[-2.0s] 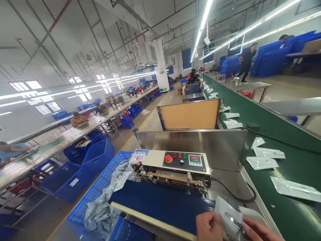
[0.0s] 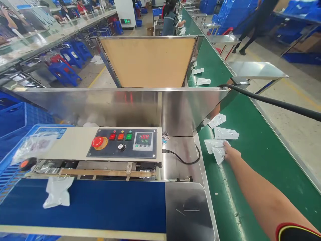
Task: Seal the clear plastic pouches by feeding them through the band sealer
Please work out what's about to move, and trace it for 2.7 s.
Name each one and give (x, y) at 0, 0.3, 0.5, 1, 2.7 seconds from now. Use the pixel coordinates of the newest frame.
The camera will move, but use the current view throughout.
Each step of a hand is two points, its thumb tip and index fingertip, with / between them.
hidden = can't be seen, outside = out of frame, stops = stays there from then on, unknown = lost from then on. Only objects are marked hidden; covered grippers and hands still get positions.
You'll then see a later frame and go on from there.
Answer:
clear plastic pouch: hidden hidden (221, 149) (217, 217) (167, 240)
clear plastic pouch: (226, 134) (224, 137) (223, 138) (207, 190) (99, 202)

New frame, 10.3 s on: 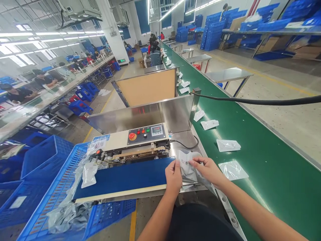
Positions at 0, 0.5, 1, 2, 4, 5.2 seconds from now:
clear plastic pouch: (187, 164) (172, 160) (149, 165) (149, 165) hidden hidden
clear plastic pouch: (198, 175) (192, 168) (182, 168) (164, 161) hidden hidden
clear plastic pouch: (233, 170) (233, 170) (233, 170) (233, 170) outside hidden
clear plastic pouch: (228, 145) (228, 145) (228, 145) (228, 145) (228, 145) (291, 227)
left hand: (179, 159)/(184, 166) (166, 156)/(166, 164) (180, 171)/(178, 164) (157, 153)/(160, 159) (155, 152)/(155, 150) (150, 157)/(150, 155)
right hand: (188, 160)/(190, 165) (175, 153)/(180, 156) (181, 149)/(179, 152) (174, 150)/(176, 154) (270, 240)/outside (301, 228)/(304, 234)

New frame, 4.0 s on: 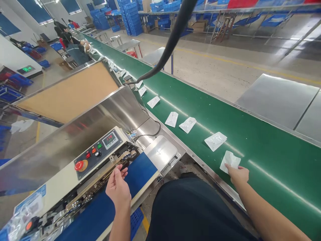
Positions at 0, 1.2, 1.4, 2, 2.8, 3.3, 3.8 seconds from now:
clear plastic pouch: (216, 141) (229, 152) (220, 146) (141, 174) (108, 181) (64, 208) (64, 208)
clear plastic pouch: (188, 125) (188, 125) (188, 125) (188, 125) (188, 125) (188, 125) (213, 155)
left hand: (118, 168)/(120, 165) (116, 176)/(117, 174) (125, 172)/(126, 169) (145, 162)/(152, 160) (132, 162)/(138, 163) (101, 202)/(102, 199) (119, 173)/(122, 170)
right hand: (225, 163)/(237, 166) (232, 145)/(234, 147) (221, 140)/(225, 140) (153, 160)/(154, 160) (143, 153)/(148, 156) (185, 136)/(188, 136) (214, 140)/(215, 143)

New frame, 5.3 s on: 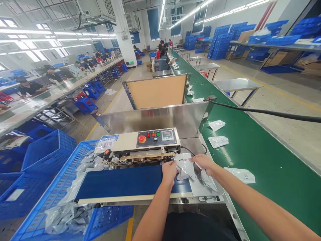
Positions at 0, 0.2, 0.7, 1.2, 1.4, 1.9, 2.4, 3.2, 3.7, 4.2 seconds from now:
clear plastic pouch: hidden (199, 177) (185, 171) (192, 173) (189, 168) (165, 168) (142, 169) (142, 169) hidden hidden
clear plastic pouch: (184, 166) (173, 165) (129, 167) (129, 167) (129, 167) (129, 167) hidden hidden hidden hidden
clear plastic pouch: (241, 175) (241, 175) (241, 175) (241, 175) (241, 175) (241, 175) (257, 190) (198, 172) (167, 168) (142, 168)
clear plastic pouch: (218, 141) (218, 141) (218, 141) (218, 141) (218, 141) (218, 141) (218, 141) (218, 141) (218, 141) (249, 172)
left hand: (179, 158)/(179, 163) (168, 158)/(169, 162) (189, 177)/(187, 168) (185, 168)/(186, 180) (183, 162)/(181, 171) (155, 164)/(155, 166) (166, 172)/(167, 172) (185, 163)/(186, 173) (154, 164)/(156, 166) (162, 169)/(163, 169)

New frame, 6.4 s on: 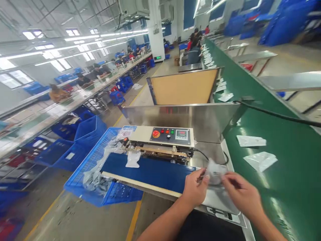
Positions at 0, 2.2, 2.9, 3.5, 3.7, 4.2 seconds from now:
clear plastic pouch: (216, 173) (121, 155) hidden hidden hidden hidden
clear plastic pouch: (261, 161) (223, 180) (231, 204) (214, 185) (209, 186) (199, 180)
clear plastic pouch: (251, 141) (213, 167) (206, 177) (190, 169) (180, 168) (155, 164)
left hand: (206, 175)/(207, 172) (189, 176)/(186, 170) (201, 171)/(196, 181) (187, 160)/(184, 169) (174, 159)/(176, 166) (199, 179)/(202, 172)
right hand: (225, 176)/(227, 179) (219, 168)/(222, 175) (214, 177)/(216, 184) (198, 164)/(202, 169) (195, 164)/(197, 169) (205, 165)/(200, 162)

